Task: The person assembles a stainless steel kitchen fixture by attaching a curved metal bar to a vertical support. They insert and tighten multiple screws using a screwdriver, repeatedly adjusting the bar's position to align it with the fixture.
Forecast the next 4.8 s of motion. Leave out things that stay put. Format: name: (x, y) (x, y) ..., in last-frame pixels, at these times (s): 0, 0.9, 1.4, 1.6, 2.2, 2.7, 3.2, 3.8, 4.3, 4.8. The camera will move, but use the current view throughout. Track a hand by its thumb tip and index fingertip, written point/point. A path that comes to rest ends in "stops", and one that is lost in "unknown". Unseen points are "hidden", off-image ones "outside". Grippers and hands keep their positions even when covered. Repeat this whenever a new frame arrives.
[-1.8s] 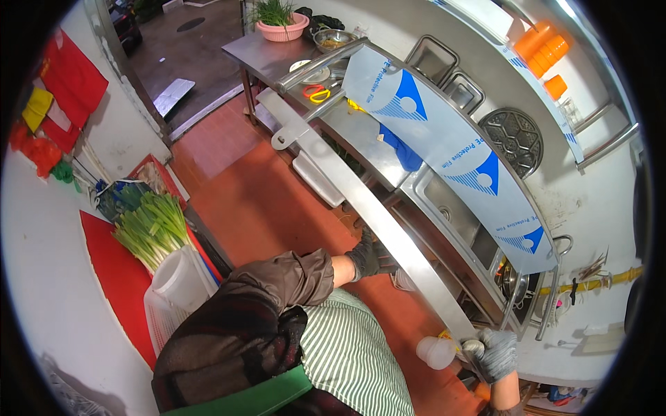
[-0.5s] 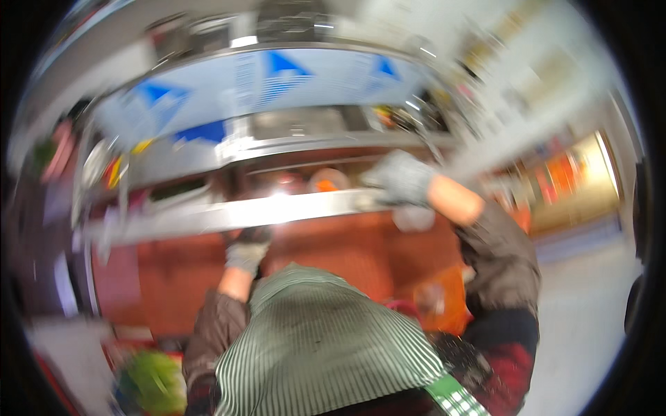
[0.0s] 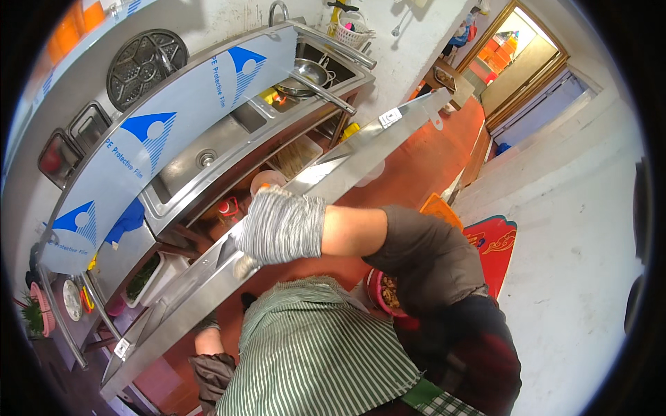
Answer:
long stainless steel shelf tray with mounting tabs: (260, 231) (233, 181) (231, 180) (227, 179) (243, 143) (246, 134) (225, 156) (224, 139) (230, 143) (204, 196)
left hand: (170, 293)/(178, 276) (155, 260)/(168, 244) (156, 265)/(169, 249) (156, 270)/(168, 253) (153, 270)/(168, 257) (153, 258)/(168, 246) (154, 255)/(169, 246) (174, 220)/(149, 200) (163, 238)/(147, 225) (193, 241)/(169, 233)
right hand: (245, 271)/(263, 240) (216, 205)/(231, 181) (206, 205)/(231, 180) (206, 205)/(231, 179) (169, 196)/(195, 178) (179, 180)/(197, 161) (183, 170)/(207, 161) (175, 177)/(192, 160) (261, 91)/(265, 96) (323, 107)/(314, 88)

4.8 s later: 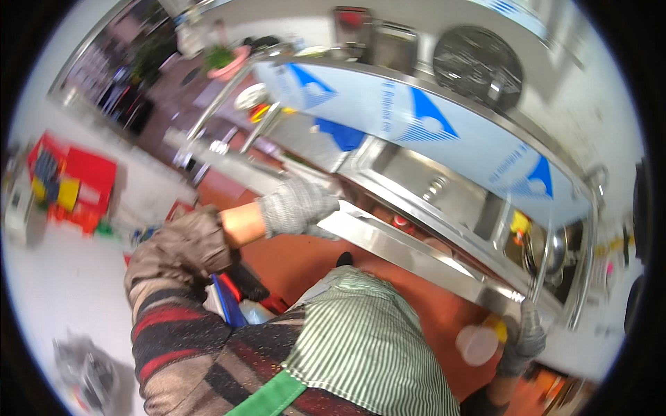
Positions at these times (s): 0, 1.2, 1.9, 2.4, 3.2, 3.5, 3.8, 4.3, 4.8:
long stainless steel shelf tray with mounting tabs: (375, 235) (376, 244) (435, 255) (438, 250) (308, 192) (318, 197) (270, 172) (278, 172) (282, 178)
steel rack with blue film and curved tubes: (432, 125) (432, 125) (432, 125) (432, 125) (432, 125) (432, 125) (432, 125) (354, 93) (325, 95)
left hand: (329, 237)/(328, 208) (305, 247)/(314, 215) (308, 232)/(318, 201) (320, 228)/(328, 195) (359, 226)/(360, 201) (188, 146)/(188, 137) (166, 143)/(190, 146) (176, 125)/(203, 135) (179, 128)/(207, 139)
right hand: (506, 315)/(525, 298) (469, 288)/(469, 271) (465, 286)/(469, 281) (472, 282)/(483, 273) (441, 256)/(456, 226) (455, 252)/(469, 222) (452, 249)/(474, 220) (472, 234)/(485, 205) (498, 237)/(507, 210)

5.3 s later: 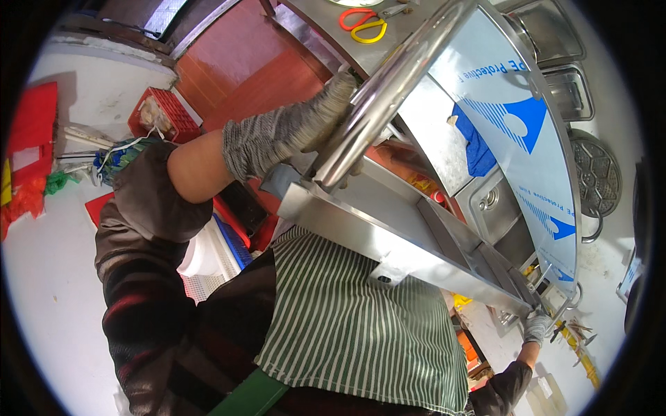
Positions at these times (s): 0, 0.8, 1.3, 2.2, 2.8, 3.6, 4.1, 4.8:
long stainless steel shelf tray with mounting tabs: (447, 255) (446, 258) (443, 259) (470, 244) (463, 244) (497, 264) (480, 238) (454, 210)
steel rack with blue film and curved tubes: (536, 172) (537, 180) (537, 176) (534, 178) (543, 182) (538, 188) stops
left hand: (332, 71)/(377, 136) (397, 97)/(374, 136) (401, 63)/(381, 104) (402, 54)/(392, 91) (299, 157)/(296, 95) (325, 82)/(325, 54) (300, 100)/(305, 66) (310, 129)/(319, 56)
right hand: (528, 312)/(536, 306) (531, 309)/(535, 304) (528, 315)/(532, 310) (531, 307)/(537, 299) (535, 309)/(540, 305) (519, 305)/(523, 299) (529, 304)/(540, 294) (517, 241)/(514, 221)

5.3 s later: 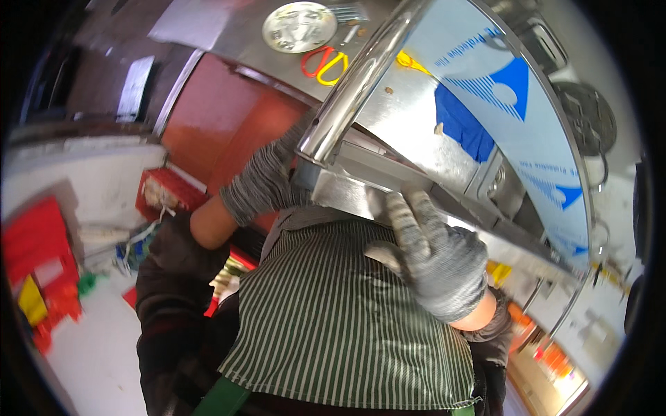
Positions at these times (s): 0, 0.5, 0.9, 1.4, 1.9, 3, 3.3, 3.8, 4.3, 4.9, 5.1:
long stainless steel shelf tray with mounting tabs: (473, 229) (480, 234) (506, 235) (518, 230) (517, 228) (534, 231) (539, 228) (544, 234) (543, 242) (547, 246) (549, 252)
steel rack with blue film and curved tubes: (541, 156) (545, 159) (550, 155) (553, 160) (544, 152) (534, 135) (526, 129) (530, 135) (524, 128) (506, 138) (508, 134)
left hand: (326, 201)/(316, 117) (351, 73)/(382, 124) (357, 74)/(384, 106) (323, 141)/(362, 80) (351, 145)/(361, 52) (325, 78)/(320, 65) (344, 61)/(337, 44) (335, 20)/outside (532, 113)/(554, 116) (574, 214)/(588, 203) (575, 218)/(589, 209)
right hand: (376, 251)/(391, 196) (356, 216)/(387, 176) (376, 192)/(404, 154) (380, 156)/(416, 132) (390, 135)/(418, 130) (556, 240)/(562, 228) (539, 236)/(544, 225) (527, 239)/(538, 218) (530, 242)/(538, 224) (526, 229)/(530, 220) (538, 226)/(540, 219)

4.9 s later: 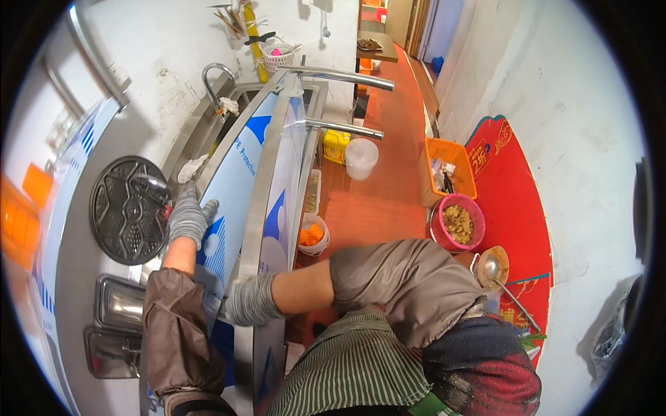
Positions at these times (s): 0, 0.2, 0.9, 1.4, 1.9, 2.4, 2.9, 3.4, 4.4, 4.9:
long stainless steel shelf tray with mounting tabs: (265, 244) (271, 225) (278, 197) (278, 200) (295, 200) (312, 198) (319, 204) (307, 248) (279, 378) outside
steel rack with blue film and curved tubes: (213, 239) (216, 226) (223, 217) (216, 220) (213, 219) (214, 222) (215, 218) (207, 224) (179, 358) outside
left hand: (211, 207)/(187, 186) (214, 195)/(192, 174) (227, 170)/(200, 164) (216, 170)/(189, 168) (209, 172)/(183, 171) (206, 172)/(178, 172) (207, 173)/(181, 175) (213, 190)/(196, 168) outside outside
right hand: (266, 318)/(256, 310) (253, 315)/(246, 310) (286, 204)/(276, 201) (284, 202)/(277, 202) (301, 206)/(295, 208) (322, 201)/(317, 203) (331, 205)/(330, 206) (323, 200)/(320, 199) (324, 161)/(308, 151) (304, 322)/(262, 316)

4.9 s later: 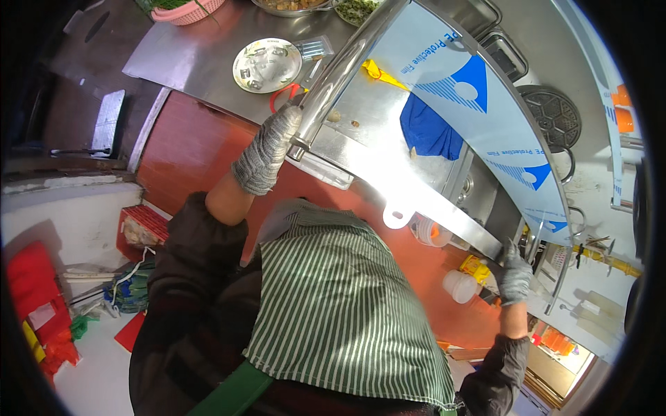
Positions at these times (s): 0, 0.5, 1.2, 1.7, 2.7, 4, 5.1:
long stainless steel shelf tray with mounting tabs: (447, 213) (453, 208) (454, 200) (456, 197) (462, 207) (467, 202) (467, 202)
steel rack with blue film and curved tubes: (510, 140) (508, 136) (510, 132) (513, 133) (517, 150) (482, 106) (477, 76)
left hand: (298, 103)/(325, 93) (325, 156)/(328, 95) (294, 105)/(315, 86) (293, 100)/(320, 91) (313, 87)/(326, 84) (344, 93)/(343, 124) (353, 134)/(350, 157)
right hand: (487, 265)/(508, 239) (466, 238)/(490, 220) (464, 233)/(489, 220) (464, 231)/(490, 219) (464, 222)/(488, 207) (291, 135)/(317, 161) (318, 156)/(304, 164)

